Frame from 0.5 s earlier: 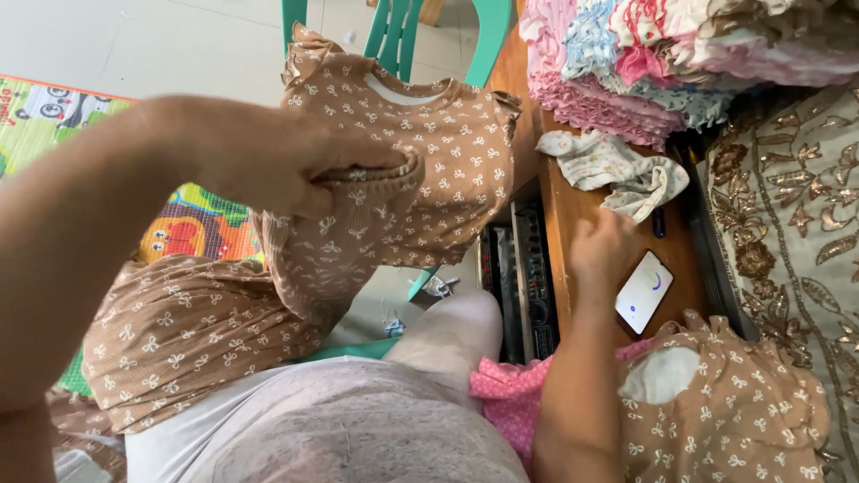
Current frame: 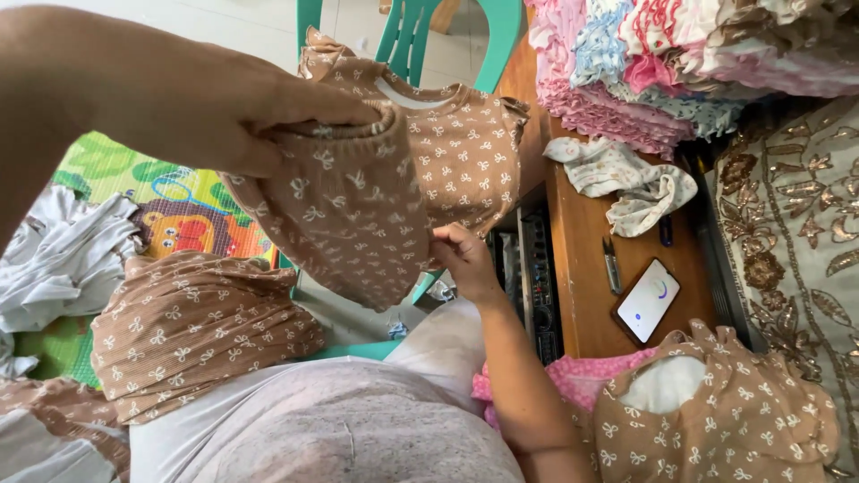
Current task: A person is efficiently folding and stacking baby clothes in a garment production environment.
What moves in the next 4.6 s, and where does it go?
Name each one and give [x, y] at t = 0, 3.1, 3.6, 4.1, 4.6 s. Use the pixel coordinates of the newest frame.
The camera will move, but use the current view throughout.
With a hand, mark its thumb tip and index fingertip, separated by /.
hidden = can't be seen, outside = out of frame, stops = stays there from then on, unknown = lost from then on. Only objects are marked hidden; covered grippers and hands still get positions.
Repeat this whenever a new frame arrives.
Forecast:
brown bow-print baby pants: [344, 204] [57, 390] [218, 346] [215, 336] [123, 344]
left hand: [292, 162]/[375, 124] outside/[34, 370] [222, 306]/[240, 246] [67, 384]/[95, 394] [45, 345]/[59, 314]
right hand: [432, 241]/[422, 240] [326, 285]/[328, 291] [350, 258]/[320, 280] [342, 285]/[337, 251] [345, 290]/[336, 277]

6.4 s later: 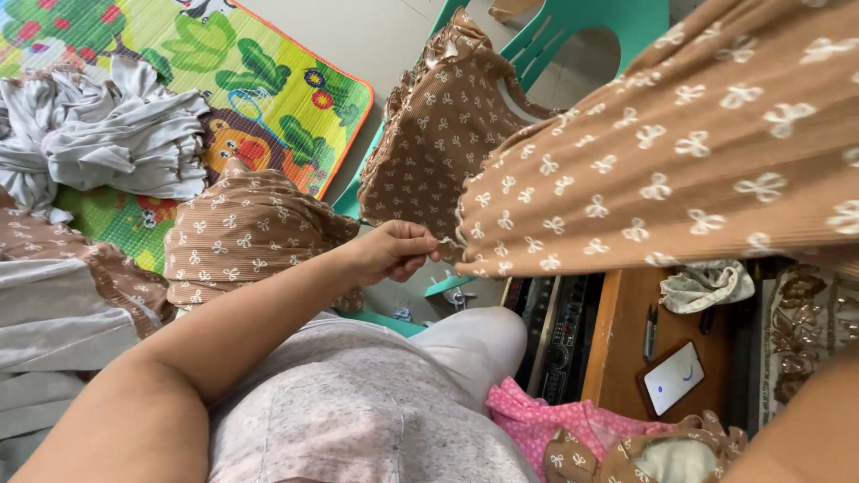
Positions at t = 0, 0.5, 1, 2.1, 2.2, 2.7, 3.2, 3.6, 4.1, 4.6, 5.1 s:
brown bow-print baby pants: [671, 174] [661, 174] [649, 174] [522, 157] [518, 156] [521, 156] [520, 156] [523, 158] [508, 155] [497, 151] [524, 148]
small dark thread snips: [650, 331] [650, 331] [650, 331] [650, 331] [650, 331] [650, 331] [656, 340] [631, 257] [504, 62] [504, 59] [554, 93]
left hand: [435, 241]/[436, 257] [382, 279]/[390, 258] [411, 152]/[457, 194] [481, 51]/[464, 62] [476, 65]/[458, 64] [497, 45]/[483, 56] [475, 20]/[473, 29] [490, 23]/[488, 33] [489, 24]/[487, 35] [488, 23]/[485, 35] [470, 104]/[459, 116]

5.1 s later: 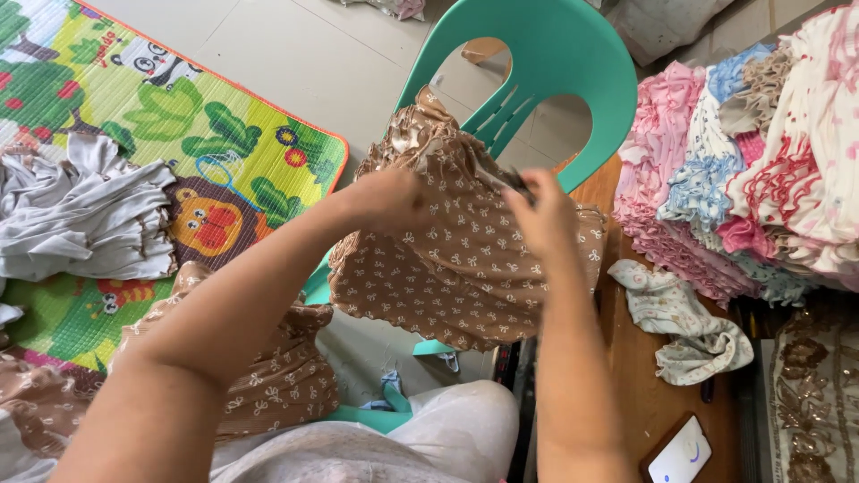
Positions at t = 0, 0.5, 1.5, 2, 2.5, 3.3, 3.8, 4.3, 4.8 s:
brown bow-print baby shirt: [440, 295] [440, 295] [440, 295] [440, 295] [440, 295] [442, 334] [512, 288] [510, 219] [523, 221]
small dark thread snips: [517, 184] [650, 396] [649, 413] stops
left hand: [428, 204]/[417, 214] [443, 159]/[436, 147] [440, 152]/[470, 120] [474, 191]/[458, 151] [464, 210]/[465, 164] [321, 359]/[319, 355] [423, 175]/[435, 173] [453, 129]/[455, 98] [463, 201]/[462, 157]
right hand: [505, 193]/[522, 181] [644, 397]/[658, 396] [566, 228]/[583, 217] [556, 213]/[560, 207] [564, 229]/[569, 219] [504, 410]/[512, 404] [709, 336]/[667, 318] [640, 240]/[616, 234] [590, 199]/[616, 197]

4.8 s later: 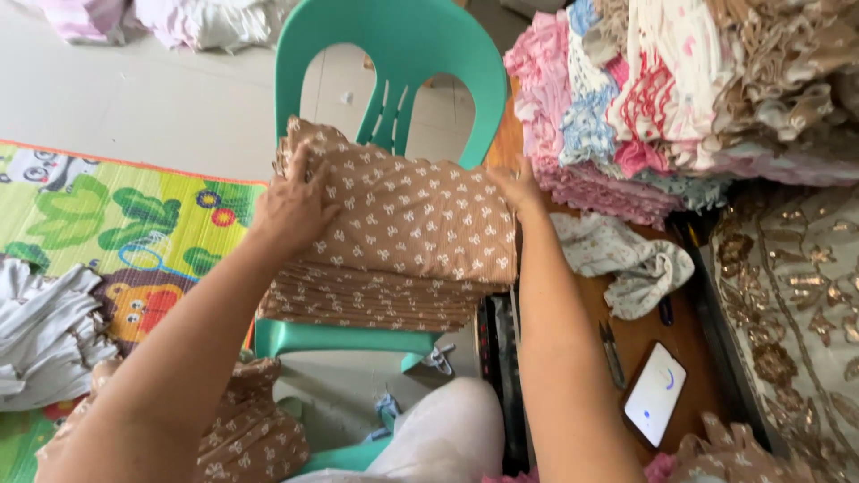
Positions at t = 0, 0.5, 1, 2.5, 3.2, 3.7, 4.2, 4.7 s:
brown bow-print baby shirt: [732, 459] [732, 459] [732, 459] outside outside [489, 357] [426, 347] [407, 363]
left hand: [338, 213]/[325, 170] [336, 199]/[321, 162] [373, 171]/[350, 133] [361, 233]/[358, 215] [500, 363]/[503, 356] unknown
right hand: [488, 169]/[515, 158] [501, 209]/[487, 205] [535, 227]/[530, 227] [774, 482]/[754, 463] outside [773, 416]/[774, 377] [698, 414]/[680, 394] [596, 386]/[612, 388]

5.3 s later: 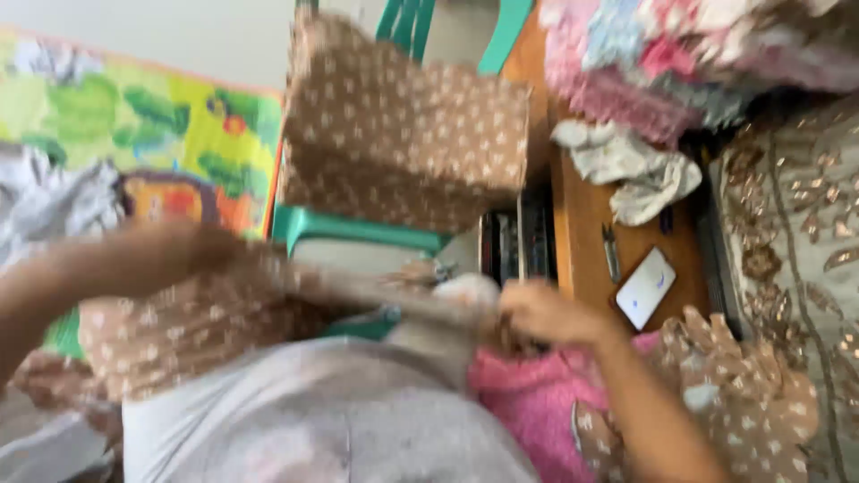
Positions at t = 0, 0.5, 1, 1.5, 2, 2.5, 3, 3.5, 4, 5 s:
brown bow-print baby shirt: [362, 288] [402, 204] [402, 166] [435, 67] [400, 106] [394, 103] [380, 154] stops
brown bow-print baby pants: [181, 329] [181, 329] [181, 329] [181, 329] [181, 329] [181, 329] [181, 329] [218, 317] [277, 284] [443, 191]
left hand: [221, 274]/[243, 277] [258, 128]/[286, 128] [249, 124]/[265, 111] [324, 0]/outside [329, 23]/outside [311, 160]/[269, 118] [276, 246]/[277, 252] [270, 273]/[276, 285] [298, 229]/[312, 231] [316, 115]/[288, 102]
right hand: [515, 331]/[497, 342] [566, 208]/[559, 202] [568, 206]/[563, 203] [573, 73]/[568, 66] [520, 93]/[522, 88] [505, 154]/[521, 127] [512, 159]/[528, 143] [294, 321]/[288, 308] unknown

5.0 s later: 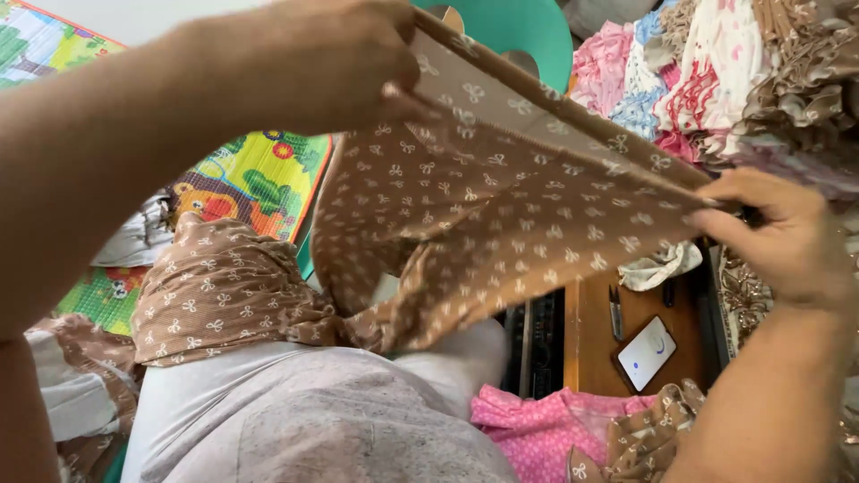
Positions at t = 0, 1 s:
brown bow-print baby pants: [476, 215] [448, 229]
left hand: [423, 114]/[398, 103] [411, 132]/[422, 123]
right hand: [696, 219]/[693, 203] [624, 206]/[617, 192]

